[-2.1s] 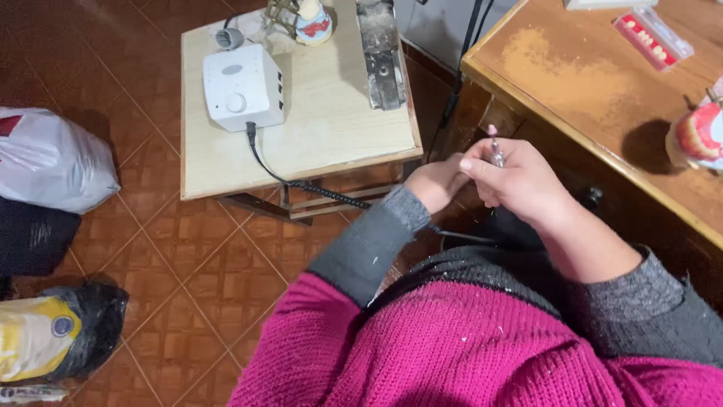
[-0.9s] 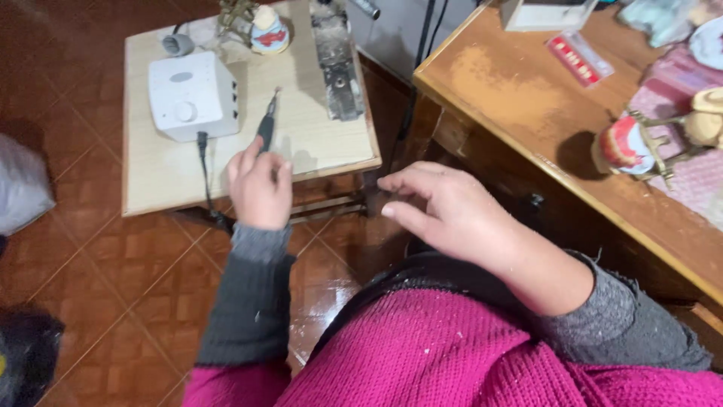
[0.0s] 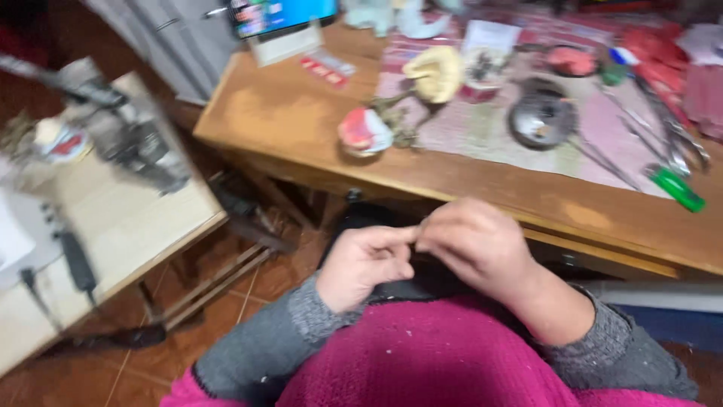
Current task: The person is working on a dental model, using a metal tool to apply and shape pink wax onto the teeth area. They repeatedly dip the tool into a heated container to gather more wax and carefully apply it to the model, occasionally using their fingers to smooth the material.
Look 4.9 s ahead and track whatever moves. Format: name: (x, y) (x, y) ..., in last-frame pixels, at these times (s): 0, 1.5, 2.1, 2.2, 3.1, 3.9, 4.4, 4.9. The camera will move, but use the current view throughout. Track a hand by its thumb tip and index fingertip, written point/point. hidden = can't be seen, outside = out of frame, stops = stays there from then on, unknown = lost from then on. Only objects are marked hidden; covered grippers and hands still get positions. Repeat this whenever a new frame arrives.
brass articulator with dental models: (395, 111) (498, 156) (551, 184) (548, 182) (556, 162) (539, 159) (531, 159) (529, 159)
metal wax spatula: (604, 162) (604, 162) outside outside outside outside outside outside
left hand: (410, 268)/(419, 249) (474, 130)/(459, 82) (543, 201)/(563, 163) (541, 201)/(563, 164) (540, 190)/(573, 154) (530, 182)/(568, 127) stops
right hand: (424, 247)/(428, 237) (670, 187)/(672, 181) (673, 219)/(672, 202) (662, 215)/(671, 193) (707, 191)/(668, 177) (716, 155)/(692, 155) (703, 150)/(683, 151) (706, 144)/(681, 146)

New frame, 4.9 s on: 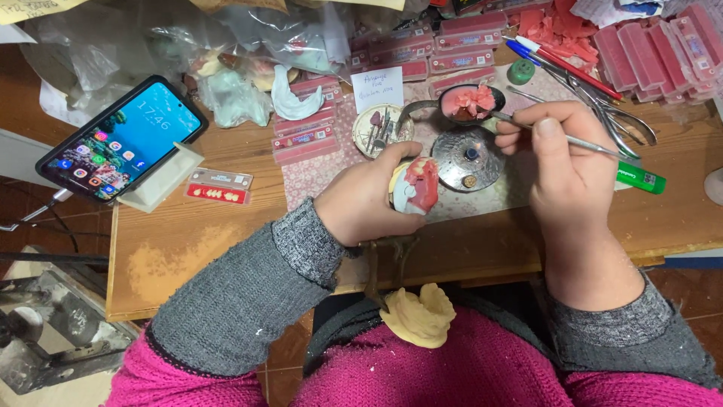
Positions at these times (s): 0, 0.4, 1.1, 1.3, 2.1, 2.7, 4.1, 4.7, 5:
metal wax spatula: (556, 136) (566, 129) (563, 132) (564, 124) (579, 126) (558, 149) (564, 138) (561, 127) (566, 135)
right hand: (542, 121)/(524, 125) (581, 115)/(546, 121) (588, 119)/(548, 120) (601, 110)/(550, 110) (613, 115)/(571, 113) (560, 148)/(536, 140) (555, 137)/(536, 126) (571, 121)/(536, 113) (572, 130)/(539, 126)

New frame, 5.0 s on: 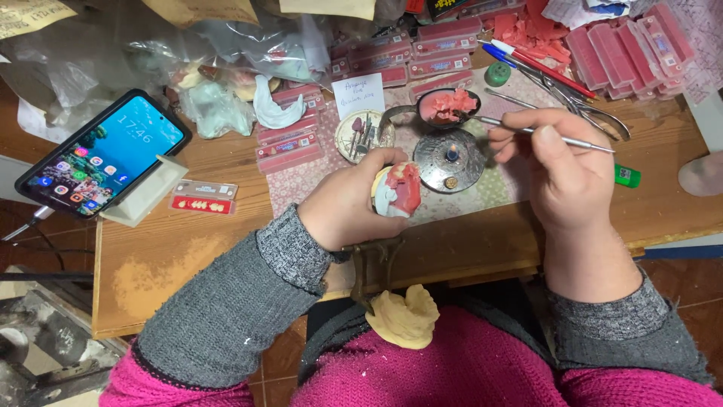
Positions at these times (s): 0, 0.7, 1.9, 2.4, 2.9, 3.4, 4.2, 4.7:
metal wax spatula: (542, 133) (540, 135) (535, 137) (527, 156) (475, 214) (444, 230) (445, 228) (526, 194)
left hand: (403, 227)/(402, 158) (402, 226)/(401, 157) (402, 226)/(402, 159) (406, 224)/(408, 170) (402, 232)/(414, 178) (401, 233)/(414, 179) (400, 232)/(414, 177) (398, 233)/(408, 176)
right hand: (546, 129)/(516, 125) (538, 134)/(512, 126) (546, 135)/(513, 128) (542, 149)/(513, 146) (490, 217)/(465, 207) (444, 242)/(433, 231) (443, 243)/(430, 229) (517, 198)/(496, 182)

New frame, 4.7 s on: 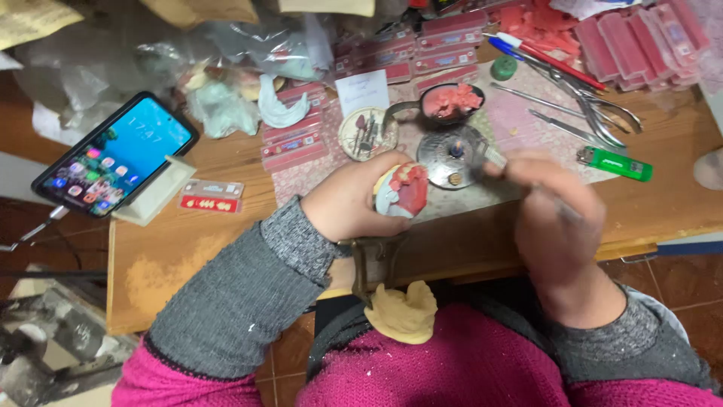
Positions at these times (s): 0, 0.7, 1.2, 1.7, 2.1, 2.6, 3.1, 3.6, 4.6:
metal wax spatula: (533, 187) (544, 130) (542, 132) (536, 132) (550, 124) (540, 123) (546, 118) (536, 143) (485, 189)
right hand: (524, 191)/(503, 175) (546, 121)/(514, 118) (536, 124)/(508, 117) (532, 128)/(507, 117) (560, 117)/(527, 107) (543, 123)/(519, 105) (555, 112)/(525, 100) (569, 131)/(534, 129) (504, 187)/(476, 189)

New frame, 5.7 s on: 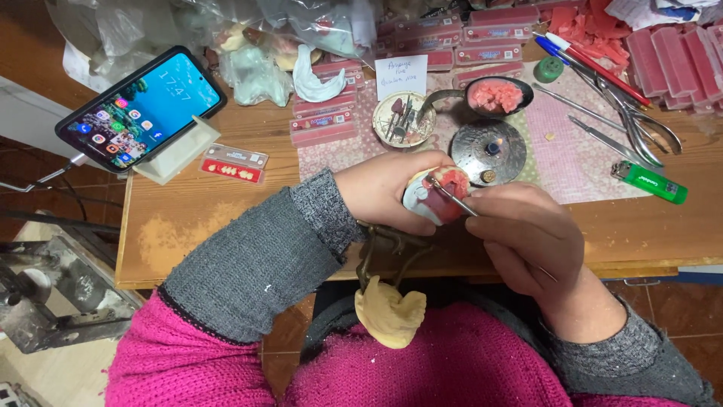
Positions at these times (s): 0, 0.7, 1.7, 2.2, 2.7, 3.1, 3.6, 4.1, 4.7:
metal wax spatula: (488, 226) (561, 191) (592, 158) (597, 138) (550, 189) (550, 189) (553, 190) (481, 233) (480, 235)
right hand: (486, 232)/(473, 220) (573, 196)/(540, 181) (600, 148)/(571, 142) (593, 132)/(574, 124) (552, 180)/(528, 166) (543, 185)/(527, 171) (546, 186)/(530, 172) (471, 242)/(461, 217) (473, 242)/(460, 220)

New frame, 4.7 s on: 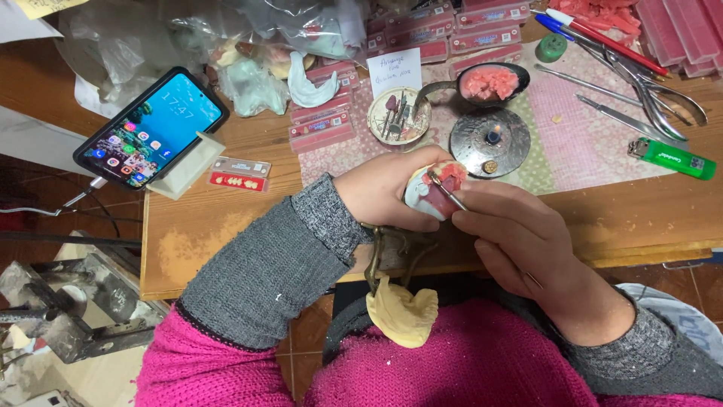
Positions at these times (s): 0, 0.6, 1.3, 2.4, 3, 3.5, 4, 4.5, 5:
brass articulator with dental models: (408, 235) (408, 234) (409, 236) (409, 235) (410, 234) (414, 234) (410, 232) (409, 233) (395, 244)
metal wax spatula: (483, 230) (482, 230) (482, 241) (492, 237) (601, 159) (561, 161) stops
tiny artificial tooth: (556, 119) (556, 119) (556, 119) (556, 119) (556, 119) (556, 119) (556, 119) (545, 113) (561, 171)
left hand: (434, 229)/(457, 173) (435, 229)/(458, 174) (434, 231)/(459, 173) (433, 230)/(459, 174) (435, 229)/(459, 172) (435, 225)/(457, 169) (429, 225)/(449, 172) (430, 225)/(450, 170) (422, 240)/(454, 187)
right hand: (477, 237)/(461, 216) (475, 239)/(460, 215) (474, 246)/(459, 224) (482, 247)/(471, 217) (594, 206)/(605, 139) (586, 142)/(585, 131) (555, 110)/(565, 108) (549, 108)/(563, 107) (574, 159)/(582, 152)

